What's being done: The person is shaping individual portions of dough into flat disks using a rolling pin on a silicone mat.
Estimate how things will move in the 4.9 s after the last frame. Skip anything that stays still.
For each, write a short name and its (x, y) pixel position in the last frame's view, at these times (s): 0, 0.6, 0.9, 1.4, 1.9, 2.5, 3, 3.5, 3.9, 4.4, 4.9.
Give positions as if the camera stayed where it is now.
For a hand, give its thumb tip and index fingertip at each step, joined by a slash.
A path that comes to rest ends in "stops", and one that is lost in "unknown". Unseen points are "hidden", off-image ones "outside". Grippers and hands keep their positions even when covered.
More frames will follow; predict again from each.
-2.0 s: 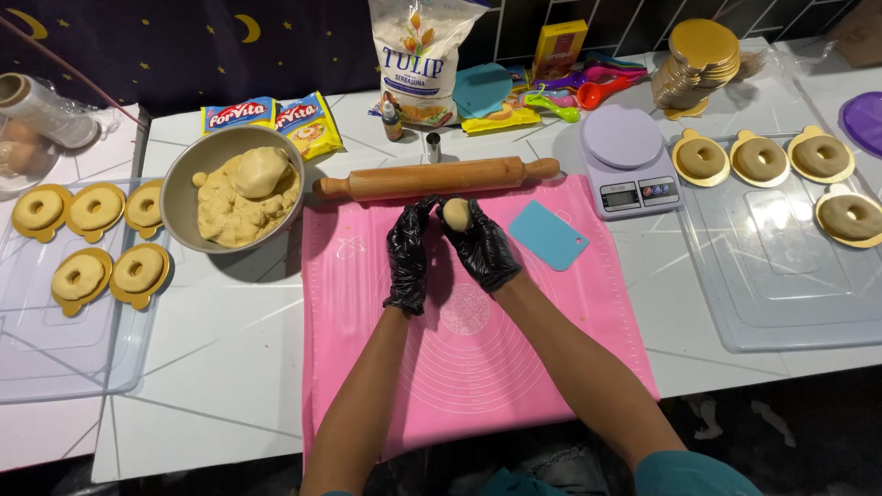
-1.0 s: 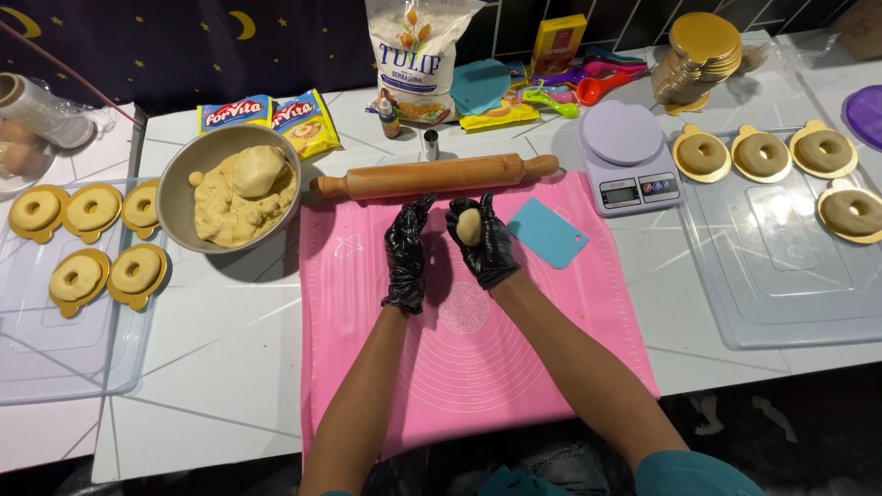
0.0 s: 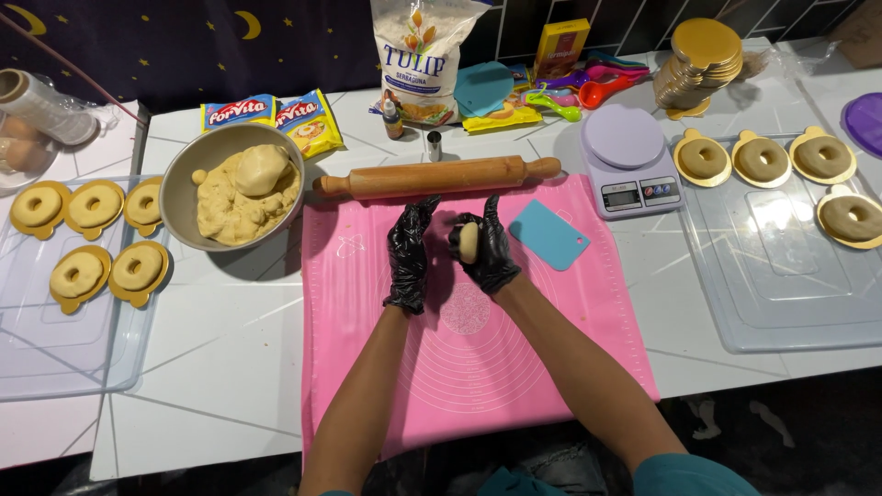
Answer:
small ball of dough: (469, 242) (474, 248) (461, 238) (461, 230) (452, 221) (477, 250) (466, 219) (449, 229) (468, 228) (458, 220) (467, 238)
left hand: (432, 221)/(429, 201) (427, 233)/(427, 216) (426, 220)/(426, 201) (415, 222)/(412, 200) (420, 224)/(412, 201) (442, 235)/(409, 205) (417, 215)/(418, 203) (428, 220)/(410, 198) (405, 208)/(413, 200) stops
right hand: (482, 199)/(450, 215) (474, 217)/(461, 223) (470, 202)/(448, 212) (471, 199)/(455, 196) (458, 200)/(445, 201) (483, 205)/(465, 233) (477, 194)/(455, 192) (466, 200)/(443, 202) (484, 196)/(460, 194) (479, 198)/(457, 201) (479, 205)/(463, 210)

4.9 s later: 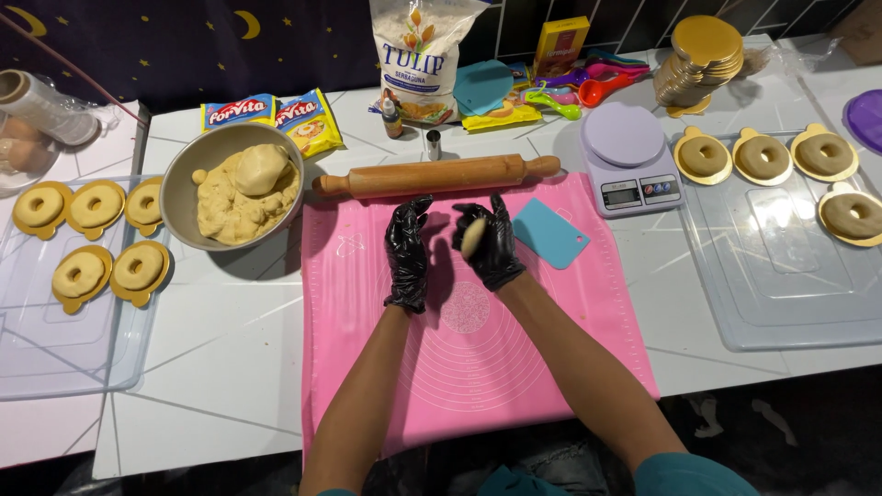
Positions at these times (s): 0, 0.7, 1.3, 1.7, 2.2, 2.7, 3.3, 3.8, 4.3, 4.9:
small ball of dough: (473, 238) (472, 237) (480, 242) (474, 225) (469, 221) (468, 216) (480, 227) (467, 216) (459, 216) (466, 220)
left hand: (413, 210)/(418, 203) (433, 221)/(411, 197) (430, 227)/(436, 219) (423, 210)/(425, 204) (428, 217)/(429, 205) (421, 212)/(433, 203) stops
right hand: (484, 205)/(469, 210) (477, 211)/(470, 215) (486, 198)/(466, 207) (481, 203)/(468, 208) (477, 196)/(453, 197) (480, 195)/(457, 194) (485, 192)/(467, 193) (482, 190)/(457, 188) (470, 194)/(456, 187) (475, 197)/(459, 196)

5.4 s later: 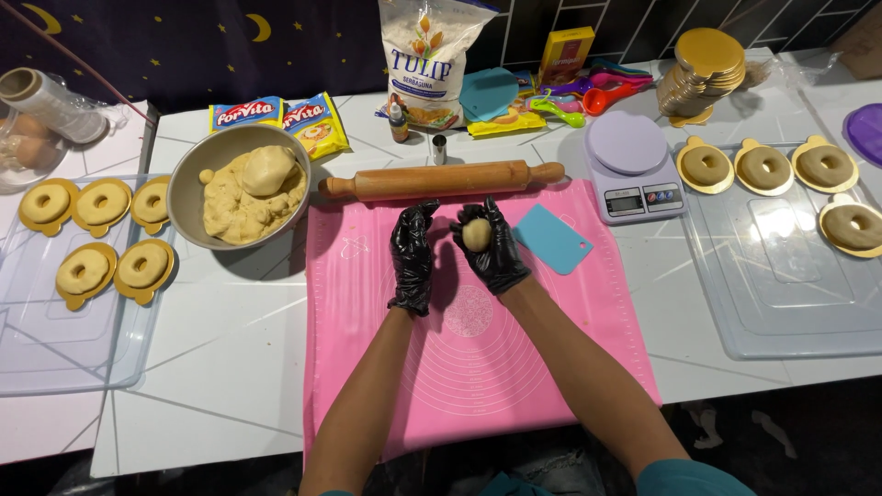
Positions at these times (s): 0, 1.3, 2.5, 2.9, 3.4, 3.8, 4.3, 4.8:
left hand: (418, 215)/(430, 209) (479, 245)/(463, 211) (487, 250)/(473, 218) (476, 234)/(470, 215) (482, 244)/(469, 217) (475, 233)/(466, 214) (486, 242)/(464, 214) (469, 225)/(461, 224)
right hand: (485, 203)/(476, 209) (450, 234)/(460, 214) (479, 206)/(460, 214) (457, 233)/(450, 225) (476, 208)/(458, 216) (471, 218)/(462, 215) (458, 236)/(455, 208) (454, 225)/(451, 207)

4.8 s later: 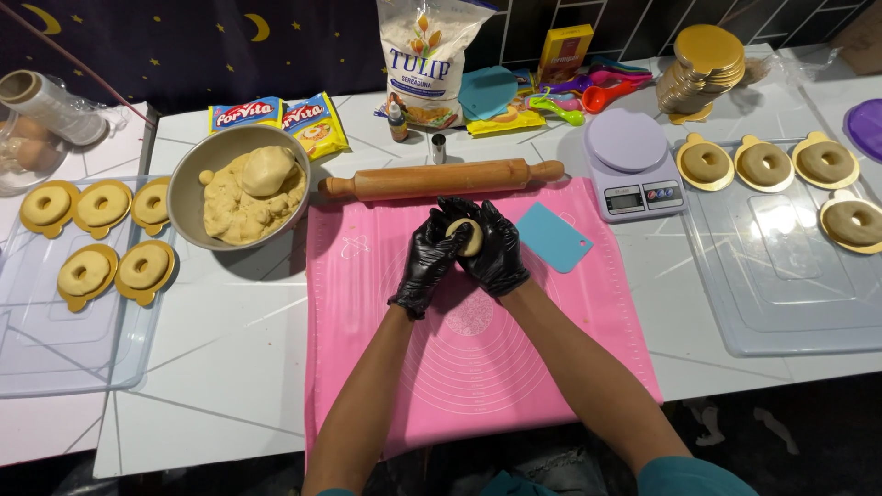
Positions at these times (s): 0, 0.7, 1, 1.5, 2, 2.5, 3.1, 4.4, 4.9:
small ball of dough: (466, 237) (466, 235) (463, 236) (460, 237) (462, 239) (467, 234) (464, 237) (456, 211) (449, 210)
left hand: (469, 223)/(462, 222) (477, 234)/(463, 215) (466, 226)/(459, 222) (481, 244)/(459, 222) (468, 224)/(457, 223) (480, 247)/(466, 219) (458, 223)/(458, 228) (413, 195)/(450, 197) (402, 202)/(447, 196)
right hand: (454, 223)/(451, 205) (462, 221)/(465, 195) (470, 224)/(453, 192) (469, 202)/(443, 194) (447, 231)/(445, 205) (458, 237)/(457, 208) (478, 210)/(464, 187) (557, 137)/(565, 127) (711, 86)/(722, 48)

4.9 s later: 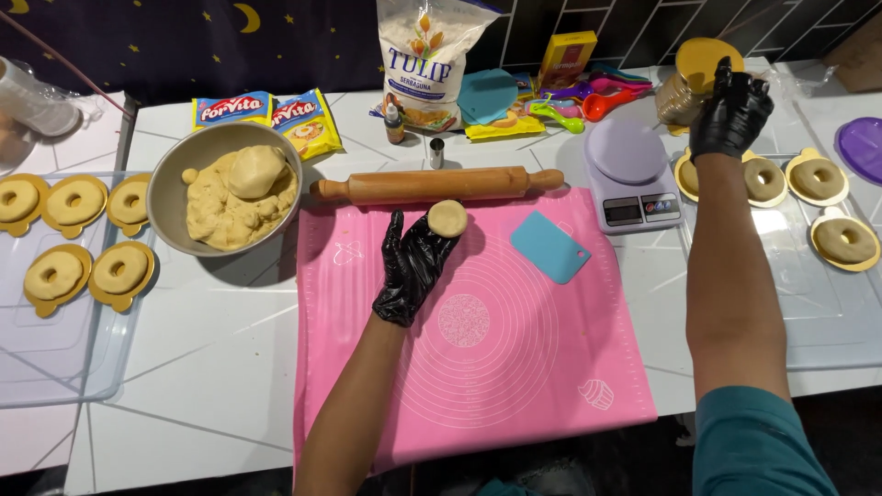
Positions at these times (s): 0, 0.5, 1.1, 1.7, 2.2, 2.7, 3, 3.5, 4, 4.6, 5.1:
small ball of dough: (446, 218) (426, 205) (466, 218) (486, 260) (480, 260) (480, 263) (480, 261) (478, 265) (482, 264) (477, 260) (484, 262)
round gold cardboard base: (707, 63) (609, 150) (480, 264) stops
left hand: (399, 209)/(445, 203) (381, 203)/(416, 195) (440, 226)/(444, 197) (426, 216)/(422, 193) (463, 244)/(447, 212) stops
right hand: (710, 99)/(724, 62) (570, 137)/(579, 148) (430, 237)/(458, 209) (476, 271)/(475, 222) (476, 298)/(473, 255) (470, 302)/(462, 258) (462, 304)/(457, 257) (468, 286)/(463, 256) (463, 315)/(462, 256) (498, 287)/(486, 261) (506, 262)/(480, 249)

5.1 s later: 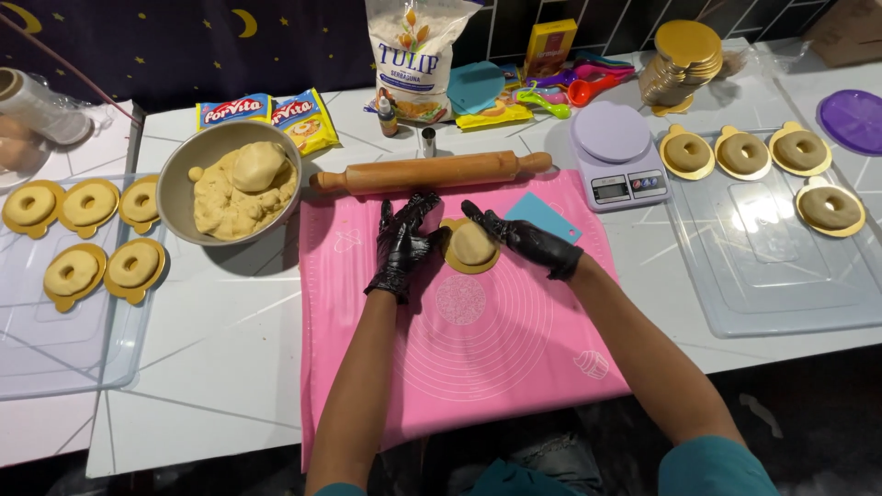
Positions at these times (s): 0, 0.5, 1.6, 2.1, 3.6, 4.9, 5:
left hand: (449, 226)/(435, 195) (451, 230)/(435, 198) (480, 229)/(431, 193) (482, 243)/(433, 194) (487, 252)/(433, 194) (460, 227)/(418, 195) (464, 228)/(419, 195)
right hand: (492, 242)/(467, 232) (461, 280)/(454, 239) (488, 213)/(493, 183) (470, 223)/(506, 168) (468, 223)/(519, 158) (466, 239)/(508, 167) (466, 245)/(504, 174)

